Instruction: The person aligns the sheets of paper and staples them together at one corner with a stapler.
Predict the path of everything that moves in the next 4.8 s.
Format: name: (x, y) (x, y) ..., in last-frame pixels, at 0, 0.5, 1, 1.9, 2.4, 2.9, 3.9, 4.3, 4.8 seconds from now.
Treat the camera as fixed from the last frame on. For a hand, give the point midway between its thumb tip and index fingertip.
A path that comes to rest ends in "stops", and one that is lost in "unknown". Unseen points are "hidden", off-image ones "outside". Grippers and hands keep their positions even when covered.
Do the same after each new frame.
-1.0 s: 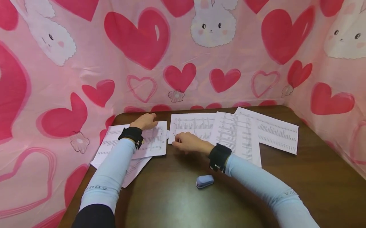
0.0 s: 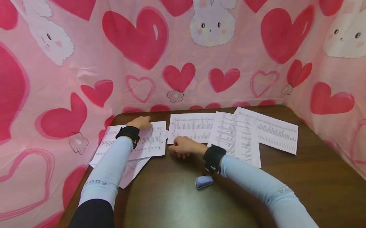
printed paper sheet: (135, 141) (135, 141) (135, 141) (135, 140) (135, 140) (139, 139) (144, 134) (146, 132) (148, 131)
left hand: (147, 124) (146, 126) (145, 125) (146, 124) (143, 122) (142, 120) (144, 109) (144, 107) (143, 104)
right hand: (170, 151) (168, 151) (166, 153) (163, 155) (162, 152) (164, 145) (178, 134) (182, 132) (186, 126)

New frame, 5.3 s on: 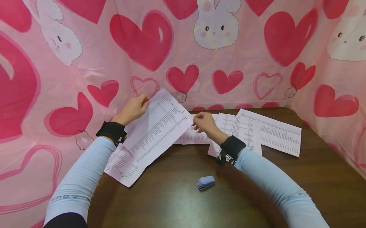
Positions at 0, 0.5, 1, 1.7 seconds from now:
printed paper sheet: (155, 130) (157, 131) (161, 135) (164, 144)
left hand: (146, 102) (144, 104) (142, 111) (139, 123)
right hand: (191, 120) (192, 115) stops

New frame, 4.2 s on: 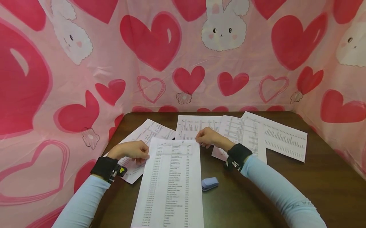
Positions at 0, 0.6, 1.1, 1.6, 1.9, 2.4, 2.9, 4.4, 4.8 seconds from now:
left hand: (143, 161) (146, 161) (147, 162) (146, 163) (144, 159) (141, 156) (143, 152) (130, 143) (124, 143)
right hand: (194, 142) (194, 144) (195, 145) (195, 145) (196, 144) (194, 141) (194, 139) (183, 125) (179, 122)

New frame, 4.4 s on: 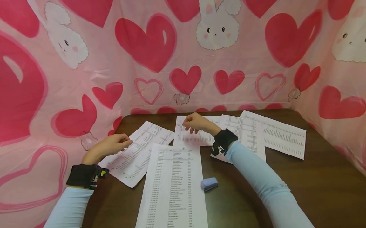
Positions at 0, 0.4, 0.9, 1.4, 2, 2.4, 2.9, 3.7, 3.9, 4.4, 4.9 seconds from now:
left hand: (128, 145) (122, 145) (117, 144) (116, 147) (117, 150) (117, 151) (116, 152) (115, 154) (115, 155) (113, 154) (113, 148)
right hand: (180, 126) (177, 123) (174, 124) (170, 128) (171, 132) stops

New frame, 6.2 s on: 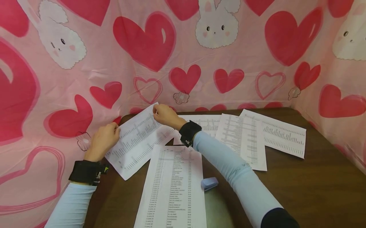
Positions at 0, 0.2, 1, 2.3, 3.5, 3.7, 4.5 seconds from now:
printed paper sheet with gray bands: (139, 140) (138, 139) (139, 136) (141, 120) (150, 106) (149, 104) (155, 110)
left hand: (114, 131) (114, 129) (117, 128) (105, 131) (112, 132) (108, 128) (100, 115)
right hand: (151, 114) (146, 110) (131, 117) (139, 98) (154, 85) (157, 85) (172, 97)

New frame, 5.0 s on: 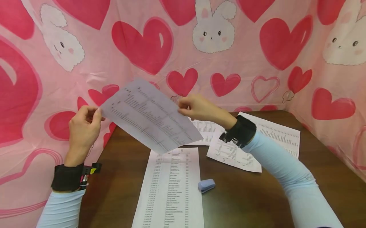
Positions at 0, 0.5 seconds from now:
printed paper sheet with gray bands: (152, 117) (154, 127)
left hand: (95, 109) (101, 104)
right hand: (177, 113) (184, 130)

